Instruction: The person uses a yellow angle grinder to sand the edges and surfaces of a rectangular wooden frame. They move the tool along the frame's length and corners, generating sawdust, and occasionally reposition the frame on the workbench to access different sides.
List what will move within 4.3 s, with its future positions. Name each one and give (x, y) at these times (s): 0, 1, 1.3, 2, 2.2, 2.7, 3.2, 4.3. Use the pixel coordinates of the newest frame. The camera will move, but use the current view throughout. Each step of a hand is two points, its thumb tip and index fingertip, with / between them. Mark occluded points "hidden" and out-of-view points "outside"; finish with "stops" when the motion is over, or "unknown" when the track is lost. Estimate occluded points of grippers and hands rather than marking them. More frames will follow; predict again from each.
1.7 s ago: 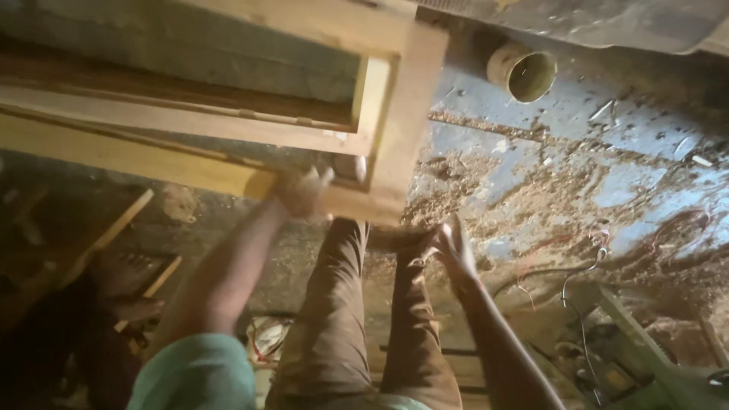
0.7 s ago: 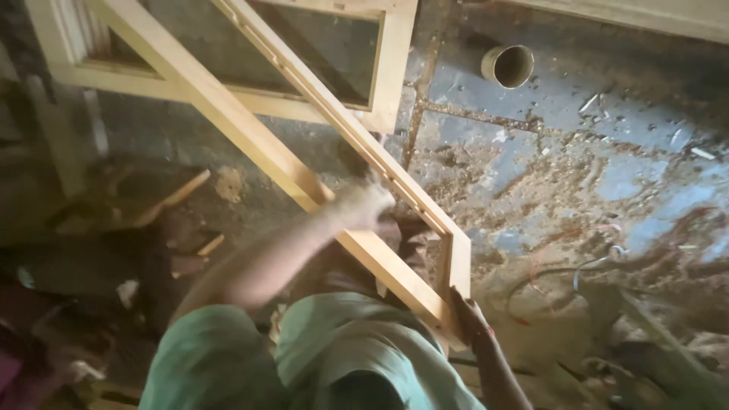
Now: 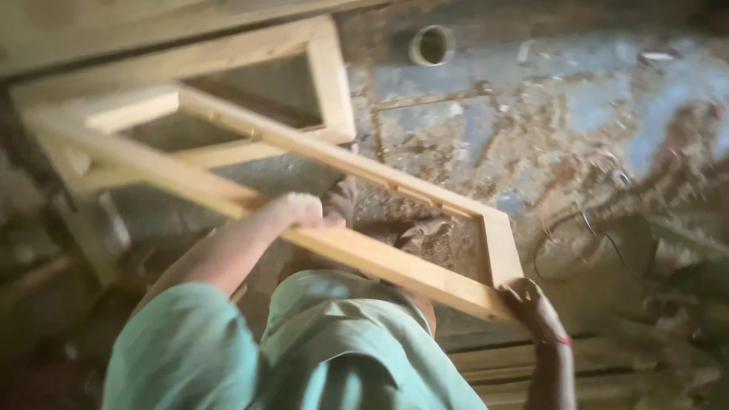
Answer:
rectangular wooden frame: (296, 182) (633, 351) outside outside outside outside outside outside
left hand: (342, 228)/(314, 227) outside outside outside outside outside outside outside

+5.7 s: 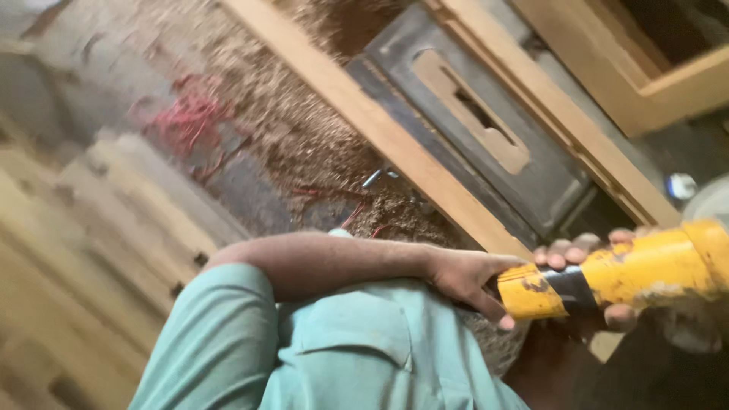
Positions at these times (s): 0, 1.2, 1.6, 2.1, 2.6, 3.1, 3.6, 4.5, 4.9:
yellow angle grinder: (632, 271) outside outside outside outside outside outside outside outside
left hand: (508, 315)/(535, 266) (350, 53)/(348, 64) (283, 19)/(297, 28) (272, 20)/(293, 37) (279, 28)/(297, 46) (284, 38)/(302, 58) (290, 48)/(306, 67) outside/(298, 9) (270, 25)/(284, 40)
right hand: (624, 314)/(616, 254) outside (264, 36)/(290, 7) (266, 40)/(290, 18) (282, 58)/(305, 43) (286, 66)/(306, 49) (292, 71)/(311, 55) outside (268, 45)/(292, 37)

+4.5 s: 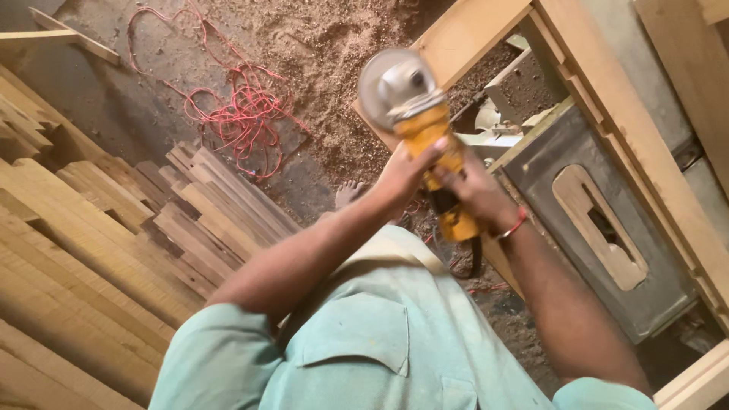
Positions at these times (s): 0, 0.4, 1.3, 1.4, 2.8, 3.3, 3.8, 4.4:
yellow angle grinder: (425, 139) (416, 175) (416, 186) (420, 169) (500, 29) (509, 39) (525, 0) (509, 47)
left hand: (442, 143)/(444, 139) (428, 189)/(427, 180) (428, 191)/(434, 185) (432, 172)/(438, 167) (526, 26)/(518, 38) (524, 50)/(515, 62) (546, 2)/(533, 20) (526, 56)/(514, 66)
right hand: (436, 167)/(440, 133) (423, 212)/(434, 172) (427, 217)/(442, 171) (428, 199)/(445, 152) (497, 52)/(520, 28) (501, 72)/(511, 56) (518, 24)/(536, 10) (505, 71)/(522, 52)

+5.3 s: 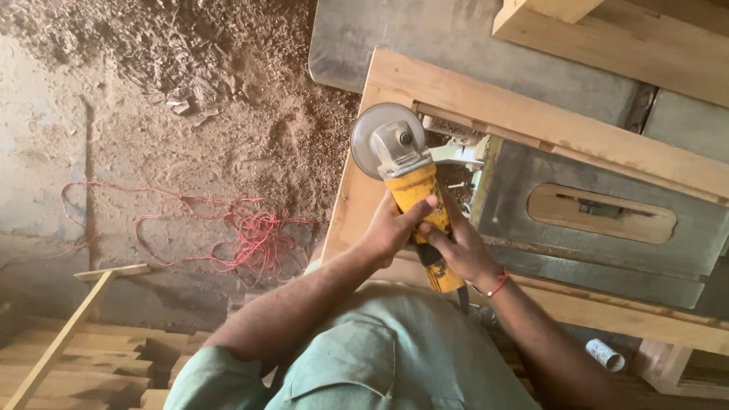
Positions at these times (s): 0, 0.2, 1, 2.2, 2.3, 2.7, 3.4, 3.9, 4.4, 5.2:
rectangular wooden frame: (564, 211) (564, 211) (564, 211) (564, 211) (564, 211) (564, 211) (564, 211) (564, 211) (564, 211) (548, 225)
yellow angle grinder: (415, 194) (416, 149) (483, 153) (403, 180) (398, 208) (382, 283) (568, 358) (513, 329) (382, 233) (579, 197)
left hand: (432, 195)/(426, 183) (432, 157)/(427, 152) (505, 152)/(502, 153) (421, 177)/(424, 171) (416, 212)/(416, 200) (400, 293)/(401, 276) (589, 382)/(575, 356) (532, 347)/(527, 329) (384, 258)/(384, 244) (342, 247)/(329, 217)
right hand: (423, 222)/(429, 179) (422, 185)/(422, 147) (488, 181)/(493, 144) (415, 209)/(418, 165) (410, 242)/(411, 198) (405, 316)/(404, 268) (570, 389)/(569, 357) (519, 362)/(521, 326) (394, 282)/(407, 211) (559, 230)/(582, 187)

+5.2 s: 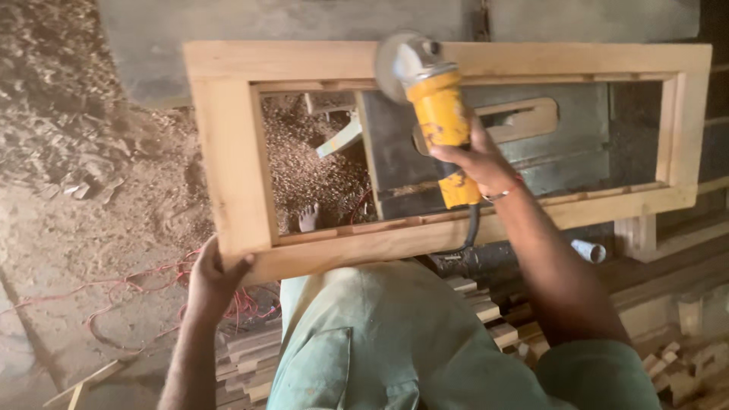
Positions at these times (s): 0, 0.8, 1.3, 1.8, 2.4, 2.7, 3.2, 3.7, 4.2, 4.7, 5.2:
rectangular wooden frame: (456, 154) (426, 146) (426, 147) (435, 154) stops
yellow angle grinder: (439, 114) (673, 103) (630, 112) (516, 103) (698, 93) outside outside (722, 139) (712, 96) (719, 94) (705, 93)
left hand: (251, 256)/(231, 234) (302, 244)/(239, 251) (462, 214)/(441, 189) (530, 103)/(524, 103) (724, 89)/(711, 93) outside/(718, 118) outside/(706, 117) outside/(700, 130) (726, 99)/(703, 92) (725, 99)/(705, 91) (719, 96)/(692, 91)
right hand: (433, 152)/(441, 104) (661, 120)/(669, 97) (630, 128)/(618, 113) (526, 131)/(531, 82) (707, 111)/(704, 85) outside outside outside outside/(718, 92) outside/(722, 91) (720, 120)/(715, 89)

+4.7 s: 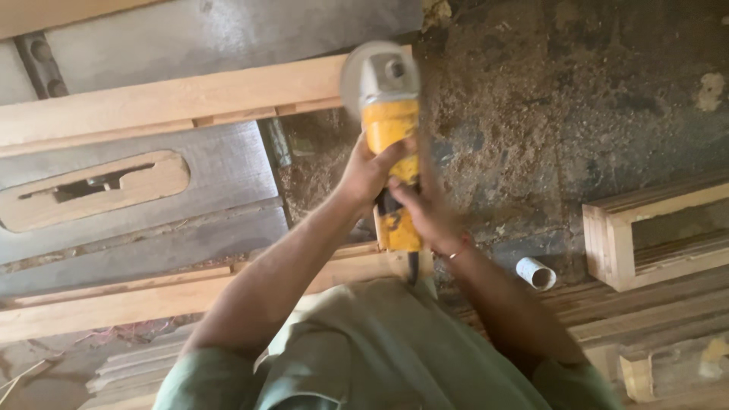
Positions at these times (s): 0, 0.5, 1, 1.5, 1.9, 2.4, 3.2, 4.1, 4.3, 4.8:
yellow angle grinder: (391, 137) (371, 136) (276, 153) (463, 145) (414, 135) (406, 129) (305, 139) (431, 136) (413, 153) (420, 275)
left hand: (405, 142)/(400, 127) (387, 140)/(378, 130) (293, 151)/(296, 137) (489, 152)/(481, 135) (438, 141)/(435, 126) (421, 136)/(417, 124) (322, 138)/(325, 126) (453, 140)/(446, 128) (436, 158)/(434, 145) (440, 294)/(440, 276)
right hand: (390, 179)/(406, 129) (377, 179)/(392, 127) (294, 191)/(300, 127) (464, 185)/(472, 135) (423, 178)/(415, 129) (407, 170)/(422, 119) (320, 178)/(332, 124) (439, 175)/(431, 132) (429, 194)/(428, 148) (429, 316)/(438, 270)

